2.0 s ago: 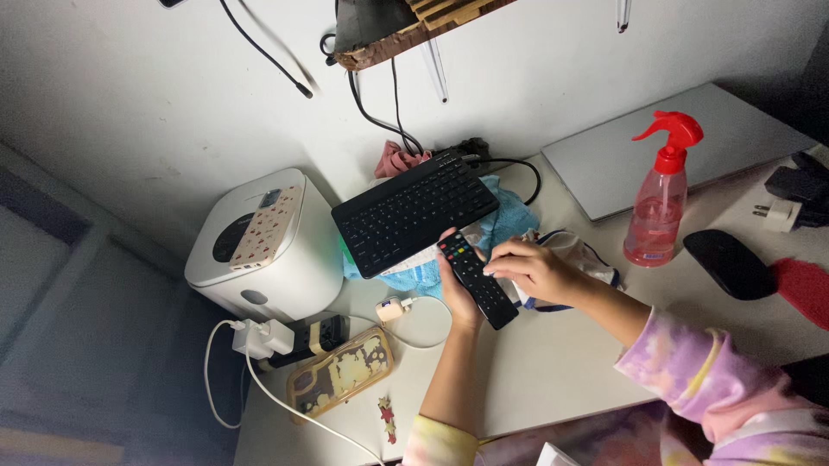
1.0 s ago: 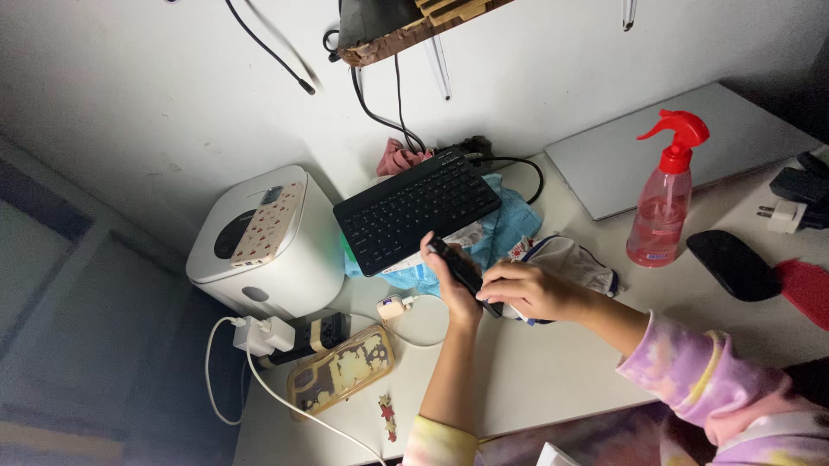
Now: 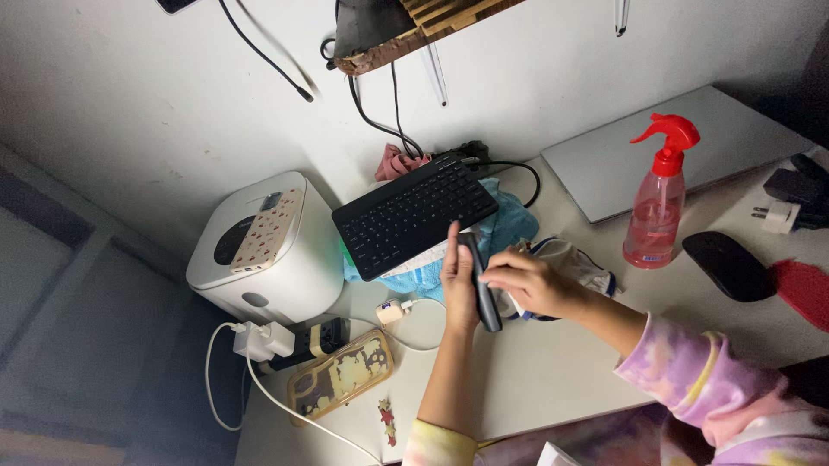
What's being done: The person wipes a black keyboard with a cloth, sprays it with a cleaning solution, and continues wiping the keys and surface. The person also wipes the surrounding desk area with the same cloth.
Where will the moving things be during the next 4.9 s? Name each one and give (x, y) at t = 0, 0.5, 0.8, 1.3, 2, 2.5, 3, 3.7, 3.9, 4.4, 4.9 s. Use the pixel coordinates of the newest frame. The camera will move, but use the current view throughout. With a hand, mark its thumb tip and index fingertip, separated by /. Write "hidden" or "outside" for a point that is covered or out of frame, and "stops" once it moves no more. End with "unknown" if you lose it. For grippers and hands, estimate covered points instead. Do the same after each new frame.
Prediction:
black remote control: (481, 283) (490, 288) (478, 284) (494, 299) (499, 295) (505, 291) (496, 284) (499, 290) (505, 296) stops
left hand: (464, 246)/(457, 224) (475, 248)/(473, 226) (457, 247)/(463, 225) (509, 261)/(498, 229) (513, 267)/(502, 232) (487, 257)/(498, 245) (458, 252)/(483, 231) (465, 251)/(493, 229) (476, 253)/(503, 234) (476, 252)/(511, 251) (473, 250)/(503, 230)
right hand: (490, 287)/(482, 278) (496, 271)/(489, 261) (488, 299)/(480, 291) (509, 255)/(500, 245) (509, 249)/(502, 240) (510, 245)/(504, 233) (502, 259)/(495, 248) (506, 252)/(499, 244) (507, 252)/(500, 243) (508, 250)/(501, 242) (504, 260)/(495, 252)

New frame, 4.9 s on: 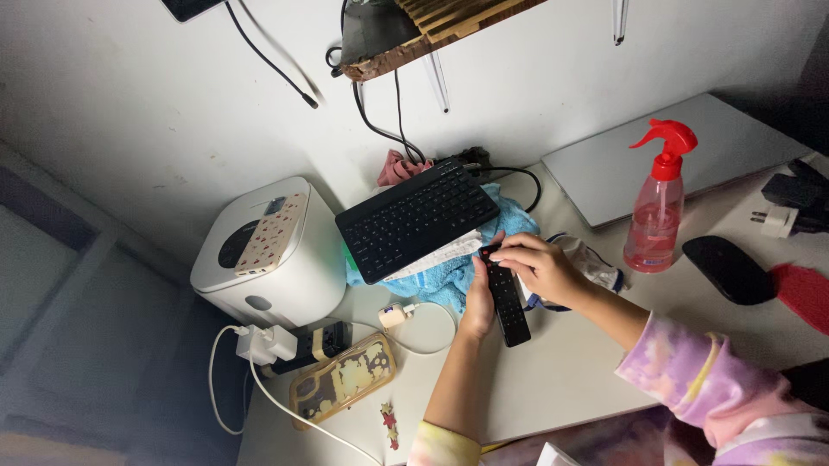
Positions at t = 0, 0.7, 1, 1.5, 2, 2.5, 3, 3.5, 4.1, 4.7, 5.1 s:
black remote control: (505, 296) (503, 296) (506, 297) (503, 296) (494, 293) (489, 291) (495, 294) (501, 298) (503, 296) (497, 295) (481, 288)
left hand: (472, 254)/(502, 233) (473, 256)/(503, 249) (475, 258)/(506, 244) (472, 259)/(502, 260) (460, 255)/(493, 241) (456, 255)/(484, 237) (461, 257)/(490, 241) (467, 258)/(497, 245) (466, 259)/(493, 244) (458, 259)/(486, 242) (442, 257)/(469, 242)
right hand: (503, 263)/(494, 255) (502, 268)/(494, 260) (498, 273)/(494, 264) (506, 260)/(499, 251) (505, 261)/(498, 253) (500, 275)/(492, 269) (499, 273)/(494, 266) (494, 280)/(488, 272) (494, 284)/(489, 275) (493, 286)/(488, 278) (498, 279)/(490, 273)

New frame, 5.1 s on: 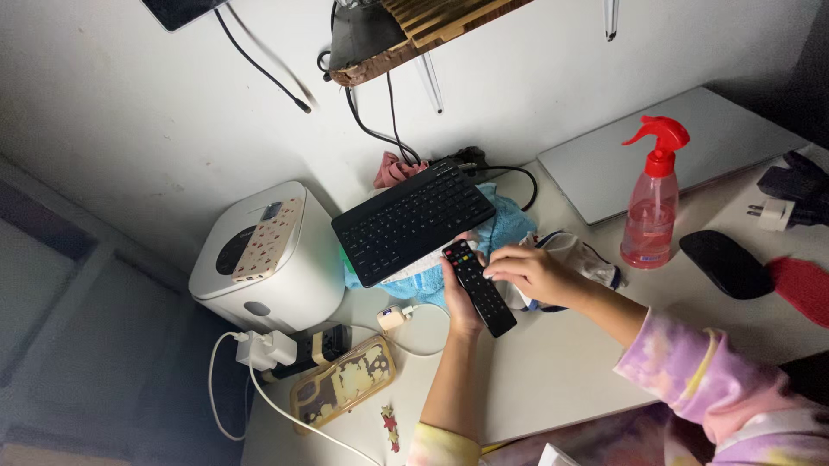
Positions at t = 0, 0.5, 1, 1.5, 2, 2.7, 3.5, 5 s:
black remote control: (479, 289) (497, 292) (486, 290) (478, 288) (478, 288) (466, 284) (454, 282) (486, 299)
white cloth with navy trim: (570, 263) (572, 264) (566, 267) (567, 267) (568, 266) (561, 271) (563, 275) (563, 284)
left hand: (440, 258)/(466, 243) (458, 257)/(486, 240) (447, 259)/(475, 240) (436, 259)/(461, 236) (436, 257)/(461, 236) (419, 263)/(439, 238) (404, 272)/(417, 241) (479, 264)/(492, 260)
right hand: (496, 279)/(488, 273) (496, 269)/(491, 259) (491, 297)/(484, 291) (492, 291)/(485, 285) (493, 284)/(489, 277) (489, 291)/(483, 284) (494, 274)/(489, 266) (491, 286)/(486, 280)

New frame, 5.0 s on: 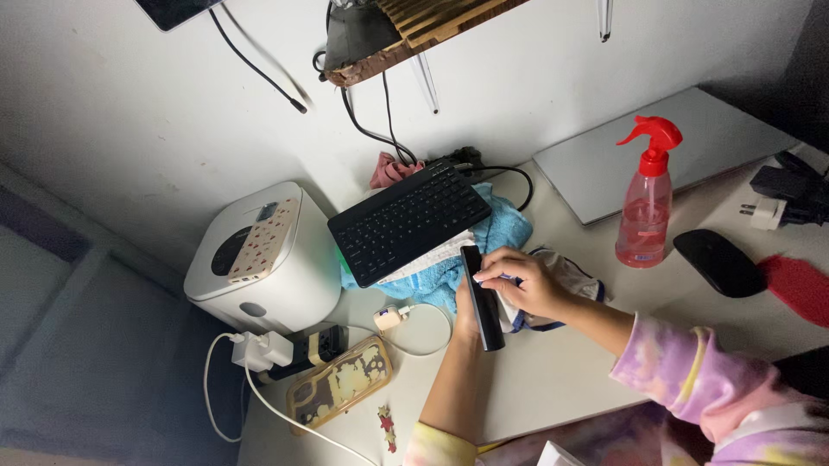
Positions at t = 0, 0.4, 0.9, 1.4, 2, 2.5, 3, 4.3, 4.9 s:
black remote control: (482, 298) (463, 295) (456, 298) (458, 297) (491, 293) (512, 288) (702, 234) (749, 271) (749, 271)
white cloth with navy trim: (557, 282) (549, 287) (548, 290) (550, 289) (562, 297) (552, 287) (552, 287) (552, 287) (537, 304)
left hand: (474, 263)/(488, 259) (458, 255)/(463, 268) (457, 260)/(460, 268) (458, 260)/(461, 269) (456, 267)/(472, 258) (473, 268)/(483, 274) (512, 265)/(514, 263) (402, 281)/(400, 278) (378, 284)/(379, 275)
right hand: (486, 285)/(481, 278) (479, 306)/(479, 300) (477, 310)/(478, 305) (480, 307)/(482, 299) (500, 267)/(500, 264) (515, 330)/(518, 258) (685, 275)/(700, 212) (695, 272)/(715, 247) (492, 298)/(501, 291)

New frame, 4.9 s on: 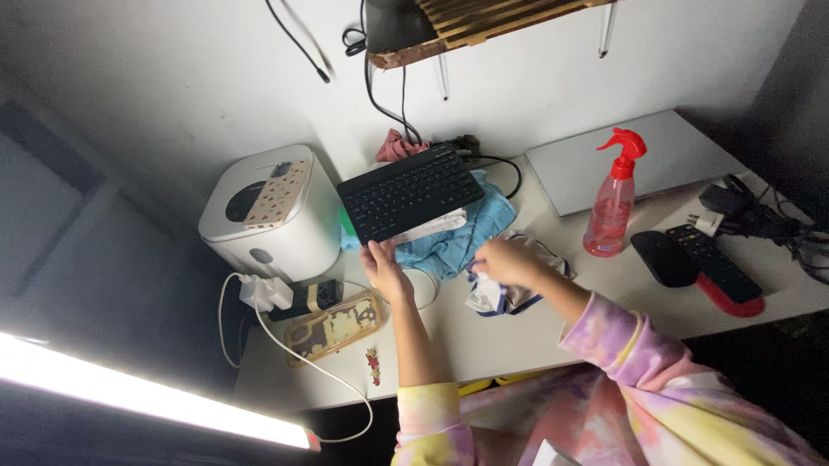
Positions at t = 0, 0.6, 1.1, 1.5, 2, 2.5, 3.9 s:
white cloth with navy trim: (516, 278) (498, 239) (508, 259) stops
black keyboard: (409, 194) (432, 201) (443, 204) (427, 199) (427, 199) (428, 196) (418, 193)
left hand: (371, 244)/(372, 236) (424, 258)/(413, 230) (433, 262)/(445, 238) (384, 249)/(414, 224) (381, 254)/(416, 221) (380, 255)/(409, 222) (372, 260)/(406, 217)
right hand: (474, 270)/(483, 265) (506, 198)/(502, 194) (463, 241)/(450, 234) (458, 256)/(438, 252) (458, 264)/(443, 261) (458, 259)/(444, 251) (458, 269)/(440, 251)

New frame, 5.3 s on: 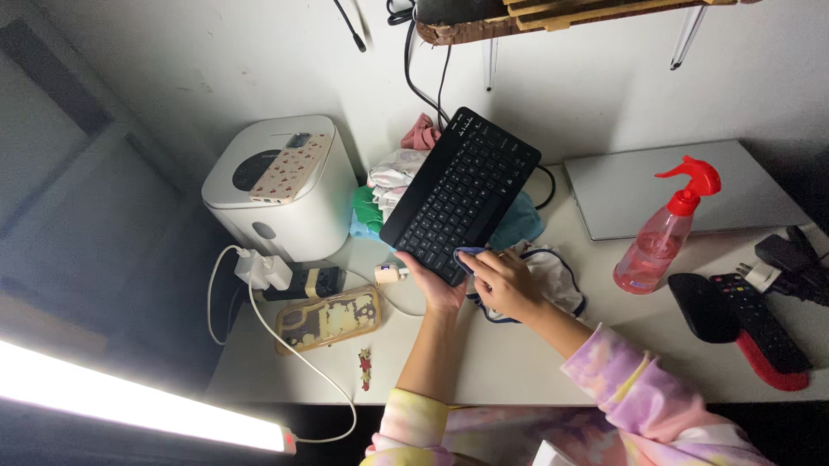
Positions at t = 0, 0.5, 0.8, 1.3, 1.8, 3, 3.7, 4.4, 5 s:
white cloth with navy trim: (538, 281) (538, 281) (539, 280) (540, 280) (535, 281) (521, 274) (526, 278) (519, 285) (532, 274)
black keyboard: (460, 195) (459, 197) (459, 196) (465, 200) (449, 202) (460, 205) (454, 204) (469, 208) (477, 210)
right hand: (481, 277)/(462, 255) (479, 275)/(465, 256) (479, 274)/(469, 253) (481, 272)/(468, 246) (490, 260)/(477, 241) (531, 216)/(524, 219) (528, 221)/(533, 224) (508, 248)/(490, 240) (540, 224)/(526, 210)

